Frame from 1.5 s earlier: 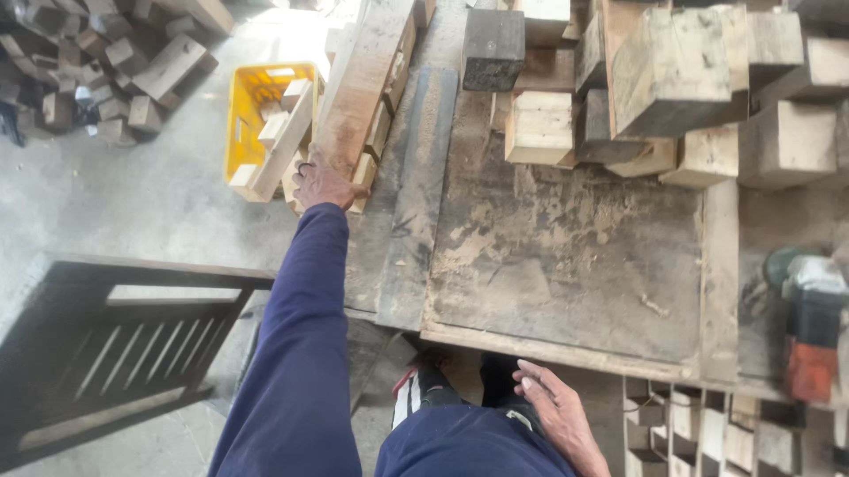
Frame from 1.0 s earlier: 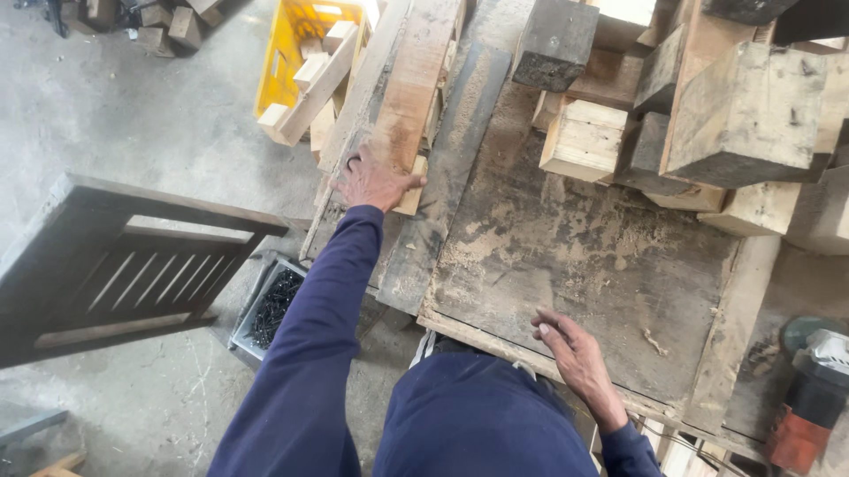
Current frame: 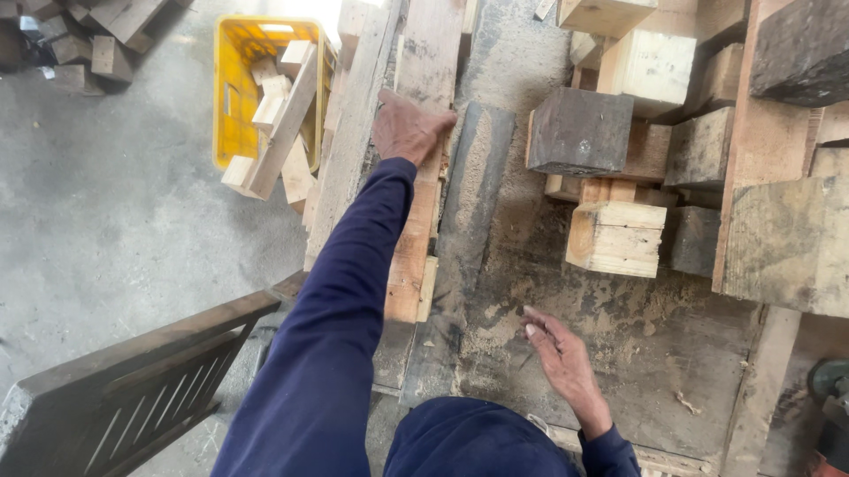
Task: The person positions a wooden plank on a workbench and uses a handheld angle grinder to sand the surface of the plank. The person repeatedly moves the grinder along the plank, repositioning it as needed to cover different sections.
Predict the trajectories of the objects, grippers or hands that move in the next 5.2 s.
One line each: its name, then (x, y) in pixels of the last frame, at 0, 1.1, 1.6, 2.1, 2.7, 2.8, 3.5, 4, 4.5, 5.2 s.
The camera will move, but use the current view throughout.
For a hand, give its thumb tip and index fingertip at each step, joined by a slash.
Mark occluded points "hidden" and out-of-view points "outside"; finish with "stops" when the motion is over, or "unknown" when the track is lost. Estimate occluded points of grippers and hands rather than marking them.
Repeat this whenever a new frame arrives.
wooden plank with three blocks: (428, 86) (580, 306) (614, 354) (667, 462) (625, 358) (628, 360) (636, 364) (649, 350) (627, 330) (637, 358)
left hand: (449, 117)/(406, 103) (642, 351)/(549, 254) (664, 448)/(615, 395) outside/(573, 383) (555, 354)/(529, 329) (558, 356)/(533, 331) (567, 369)/(540, 355) (573, 353)/(542, 335) (546, 346)/(506, 352) (566, 358)/(520, 347)
right hand: (533, 333)/(528, 313) (589, 435)/(589, 380) outside/(695, 442) (742, 473)/(726, 469) (698, 379)/(698, 338) (703, 361)/(702, 340) (718, 361)/(718, 354) (728, 345)/(724, 331) (713, 319)/(720, 307) (740, 364)/(754, 337)

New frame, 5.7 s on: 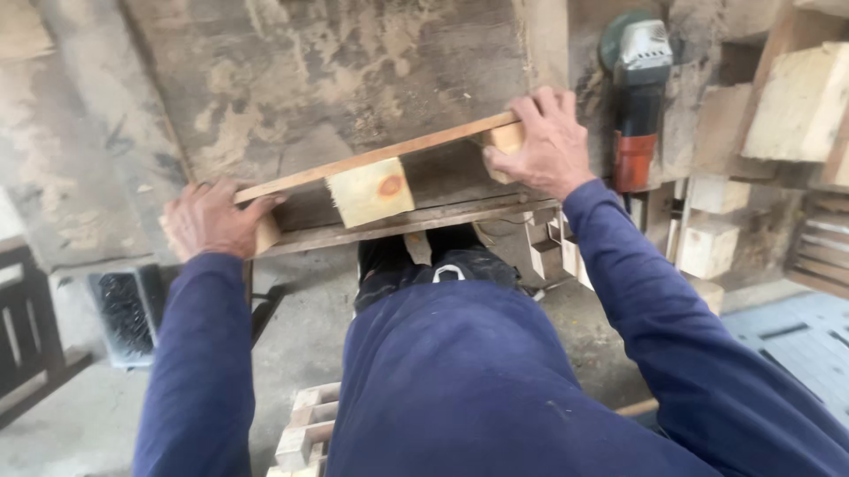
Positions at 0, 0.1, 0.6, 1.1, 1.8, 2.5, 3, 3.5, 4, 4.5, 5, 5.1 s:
wooden plank with three blocks: (367, 174) (373, 164) (350, 141) (354, 134) (354, 137) (373, 120) (382, 126) (361, 136) (380, 124) (381, 133) (377, 121) (362, 124)
angle grinder: (638, 102) (638, 102) (638, 102) (638, 102) (638, 102) (638, 102) (638, 102) (638, 102) (638, 102) (638, 102) (661, 71) (644, 73)
left hand: (291, 194)/(249, 205) (289, 196)/(251, 202) (272, 183)/(237, 200) (278, 175)/(232, 163) (237, 255)/(210, 245) (224, 249)/(211, 242) (175, 255)/(172, 239) (171, 180)/(198, 193) (181, 171)/(209, 190) (198, 184)/(204, 201) (221, 169)/(189, 162) (284, 163)/(258, 142)
right hand: (497, 143)/(519, 105) (496, 150)/(518, 112) (463, 82)/(473, 34) (479, 93)/(496, 37) (342, 176)/(333, 119) (365, 154)/(357, 106) (372, 158)/(362, 107) (320, 160)/(321, 120) (331, 150)/(320, 121) (350, 160)/(334, 125) (631, 100)/(687, 66) (619, 109)/(651, 88)

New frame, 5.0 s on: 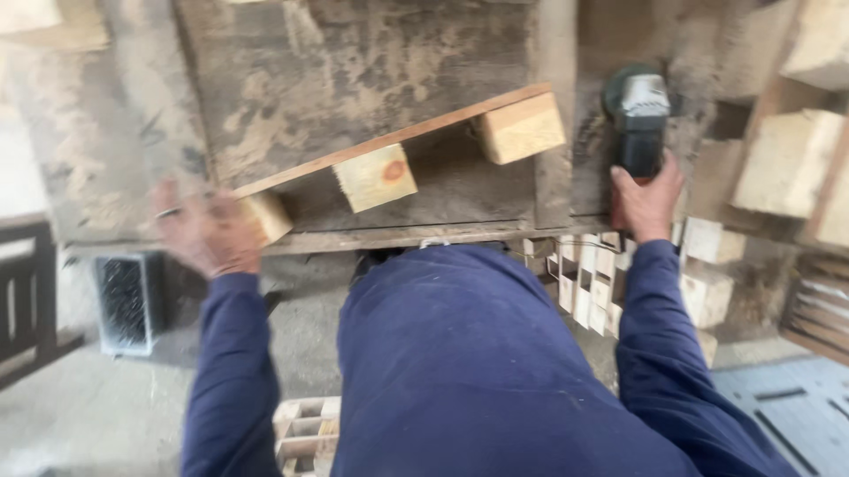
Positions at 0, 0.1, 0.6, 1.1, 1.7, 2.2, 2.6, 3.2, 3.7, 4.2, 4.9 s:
wooden plank with three blocks: (373, 159) (359, 160) (345, 163) stops
angle grinder: (641, 143) (626, 142) (619, 151) (412, 245) (196, 226) (256, 252) (235, 294) (201, 292) (233, 284) (192, 303) (232, 289)
left hand: (209, 190)/(176, 179) (275, 190)/(251, 167) (372, 200)/(305, 148) (334, 286)/(337, 260) (246, 353)/(203, 330) (239, 356)/(211, 290) (230, 309)/(256, 289) (194, 300)/(212, 283) (235, 295)/(260, 278) (189, 308)/(215, 287) (234, 296)/(258, 275)
right hand: (613, 166)/(664, 143) (602, 172)/(631, 156) (598, 176)/(598, 176) (389, 297)/(400, 258) (179, 280)/(206, 257) (240, 308)/(267, 270) (233, 360)/(249, 282) (202, 353)/(217, 267) (218, 351)/(243, 267) (188, 367)/(200, 277) (222, 354)/(245, 265)

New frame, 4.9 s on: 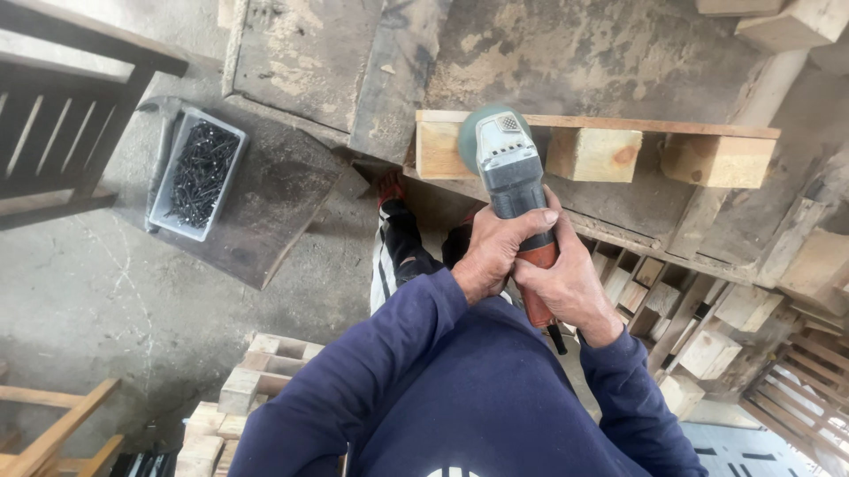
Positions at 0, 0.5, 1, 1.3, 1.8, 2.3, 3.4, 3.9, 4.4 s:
angle grinder: (519, 207) (555, 205) (598, 203) (622, 200) (659, 207) (683, 210) (471, 209) (475, 221) (470, 214)
left hand: (549, 214)/(547, 202) (583, 216)/(580, 206) (629, 216)/(622, 209) (656, 215)/(645, 207) (693, 220)/(679, 213) (716, 227)/(700, 222) (504, 212)/(498, 197) (509, 225)/(499, 208) (504, 224)/(495, 209)
right hand: (515, 265)/(545, 188) (549, 262)/(580, 190) (594, 261)/(625, 190) (620, 257)/(648, 189) (657, 260)/(685, 196) (675, 264)/(707, 203) (486, 268)/(491, 181) (497, 280)/(499, 193) (495, 281)/(495, 194)

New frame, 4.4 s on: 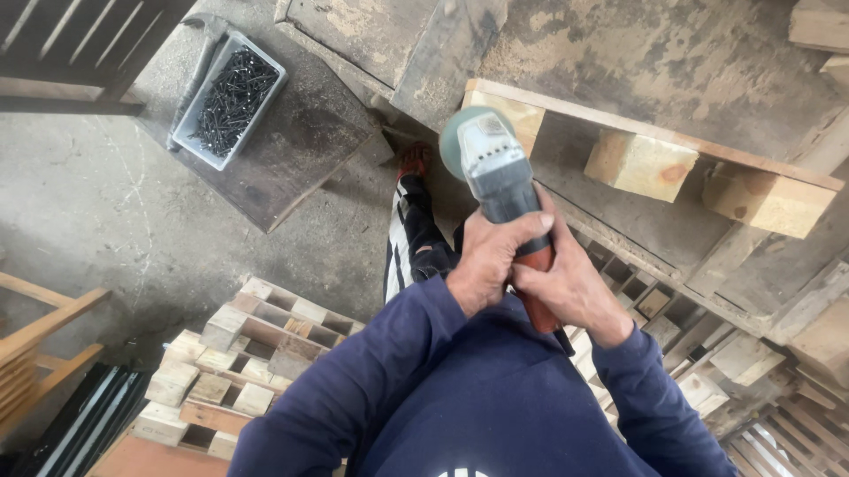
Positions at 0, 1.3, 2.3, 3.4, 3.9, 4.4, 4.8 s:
angle grinder: (507, 207) (504, 244) (521, 233) (504, 216) (510, 232) (540, 222) (547, 214)
left hand: (540, 224)/(532, 208) (541, 255)/(533, 234) (554, 258)/(549, 233) (536, 242)/(528, 221) (547, 239)/(540, 217) (569, 251)/(563, 232) (582, 243)/(572, 223)
right hand: (518, 280)/(537, 192) (512, 308)/(532, 218) (515, 300)/(555, 217) (497, 286)/(537, 206) (500, 284)/(545, 206) (522, 286)/(571, 219) (537, 283)/(575, 209)

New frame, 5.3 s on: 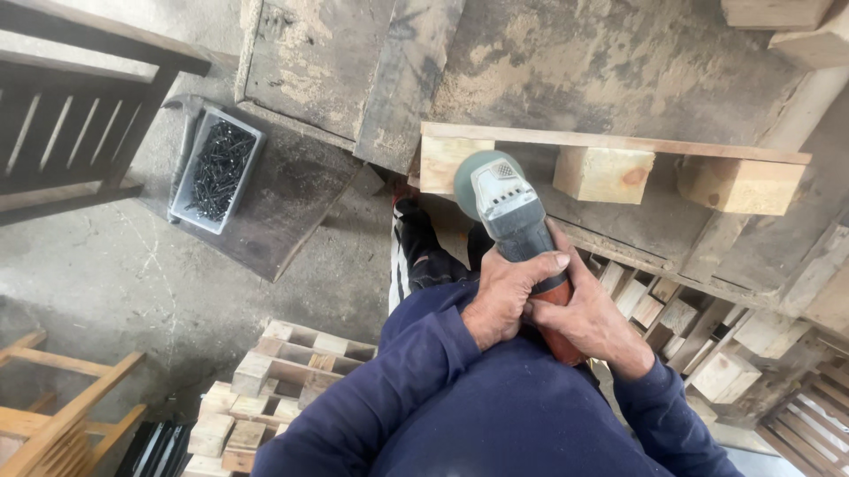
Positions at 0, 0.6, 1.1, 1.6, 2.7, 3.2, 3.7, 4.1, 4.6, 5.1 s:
angle grinder: (520, 241) (538, 216) (558, 209) (493, 220) (529, 263) (523, 254) (494, 261) (509, 242) (523, 274) (629, 286)
left hand: (561, 248)/(551, 225) (576, 229)/(569, 214) (593, 224)/(589, 209) (528, 232)/(524, 214) (564, 282)/(555, 257) (556, 279)/(546, 254) (528, 279)/(524, 256) (543, 261)/(539, 241) (557, 296)/(551, 273) (667, 317)/(650, 287)
right hand: (527, 302)/(548, 212) (549, 283)/(567, 193) (563, 277)/(589, 190) (509, 291)/(521, 195) (535, 328)/(557, 242) (527, 325)/(552, 239) (506, 333)/(523, 240) (516, 315)/(537, 223) (530, 342)/(557, 254) (620, 347)/(658, 273)

